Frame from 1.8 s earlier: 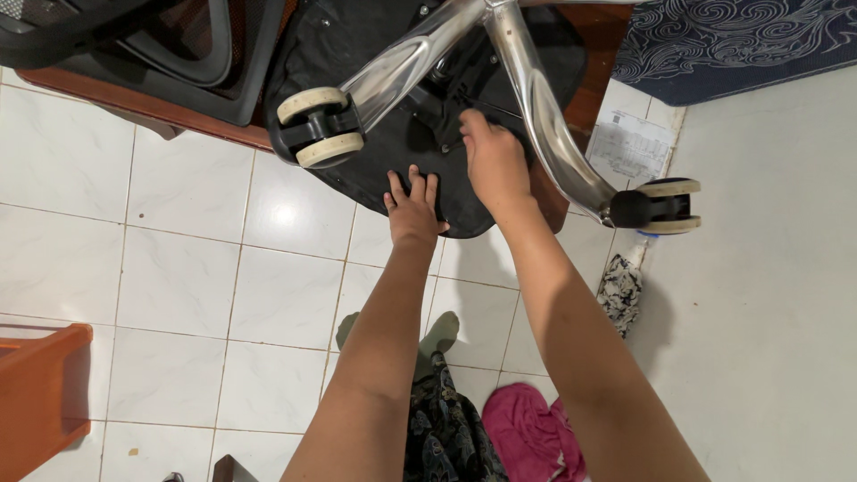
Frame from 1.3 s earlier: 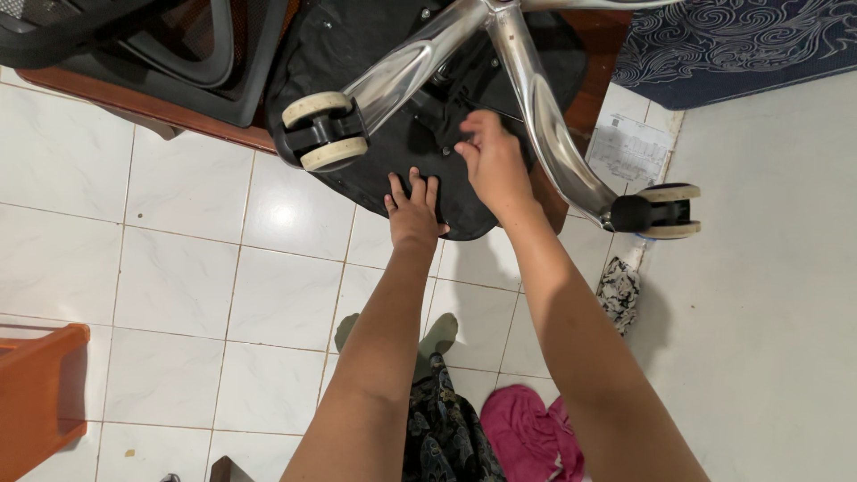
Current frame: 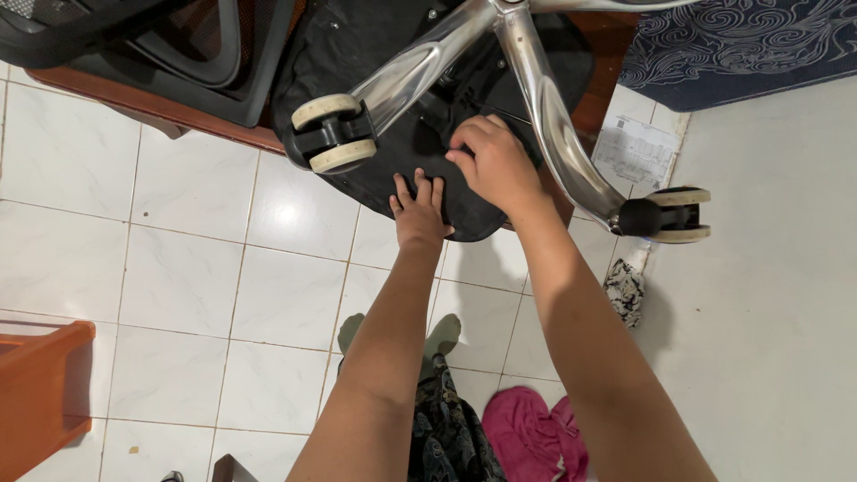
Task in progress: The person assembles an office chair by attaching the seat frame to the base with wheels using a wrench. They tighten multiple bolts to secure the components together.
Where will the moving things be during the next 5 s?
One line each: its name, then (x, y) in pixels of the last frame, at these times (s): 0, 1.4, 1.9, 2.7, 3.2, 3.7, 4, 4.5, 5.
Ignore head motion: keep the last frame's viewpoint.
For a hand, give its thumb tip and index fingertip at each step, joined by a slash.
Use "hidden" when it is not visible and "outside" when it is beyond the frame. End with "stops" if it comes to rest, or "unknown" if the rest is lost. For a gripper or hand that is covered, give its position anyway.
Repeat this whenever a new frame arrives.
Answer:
right hand: (456, 152)/(459, 146) (470, 136)/(477, 123) (459, 148)/(465, 131) (473, 141)/(466, 127) (458, 146)/(464, 137) (479, 147)/(464, 132) (477, 145)/(482, 147) (446, 149)/(459, 145) (452, 146)/(450, 139)

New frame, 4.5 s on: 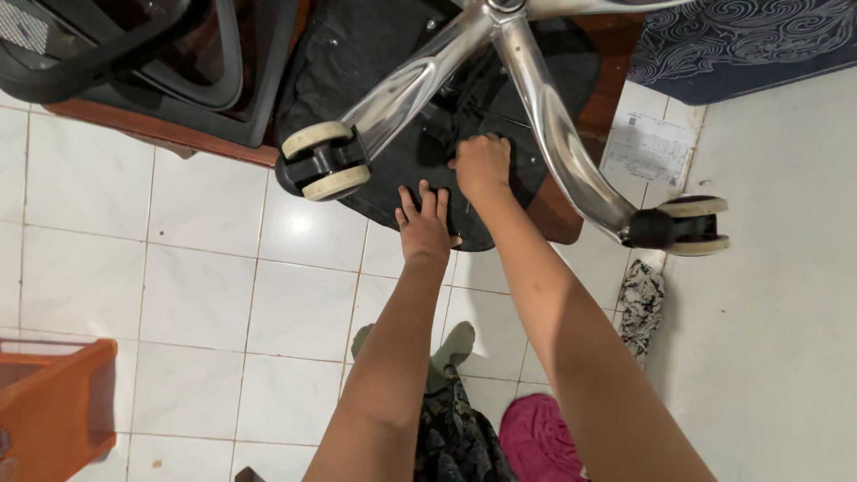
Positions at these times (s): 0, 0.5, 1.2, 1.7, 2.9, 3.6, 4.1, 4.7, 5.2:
black chair seat with chrome wheeled base: (449, 98) (449, 98) (449, 98) (449, 98) (449, 98) (449, 98) (449, 98) (449, 98) (428, 77)
metal Allen wrench: hidden hidden (410, 247) outside outside outside outside (453, 268) (426, 186)
left hand: (459, 239)/(442, 184) (458, 242)/(439, 185) (329, 251)/(329, 224) outside outside outside outside (124, 157)/(145, 144) (305, 201)/(299, 172)
right hand: (449, 164)/(462, 159) (455, 161)/(452, 154) (435, 227)/(440, 217) outside (136, 9)/(148, 9) outside outside (475, 310)/(473, 325) (413, 247)/(452, 198)

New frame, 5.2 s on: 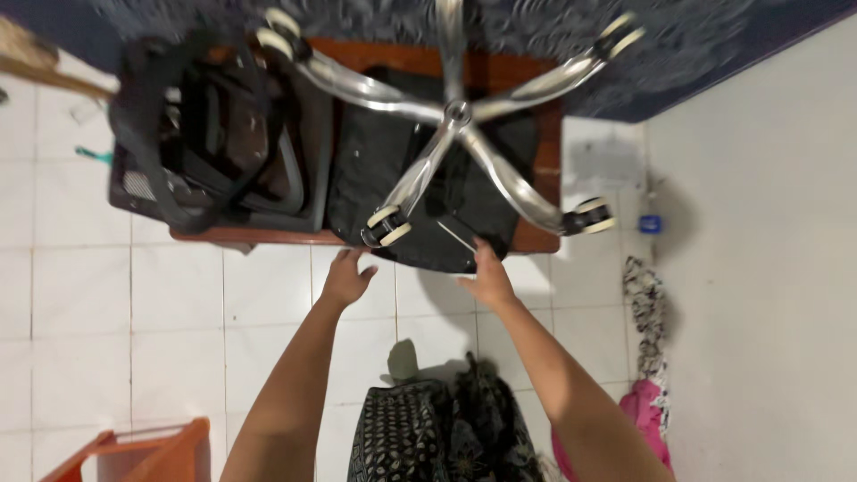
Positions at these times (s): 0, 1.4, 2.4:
black chair seat with chrome wheeled base: (439, 161) (467, 166) (465, 160)
metal Allen wrench: (457, 237) (492, 225) (419, 259)
left hand: (376, 267)/(368, 248) (441, 276)/(449, 263) (385, 222)/(379, 190)
right hand: (458, 282)/(477, 240) (516, 256)/(517, 224) (434, 280)/(442, 263)

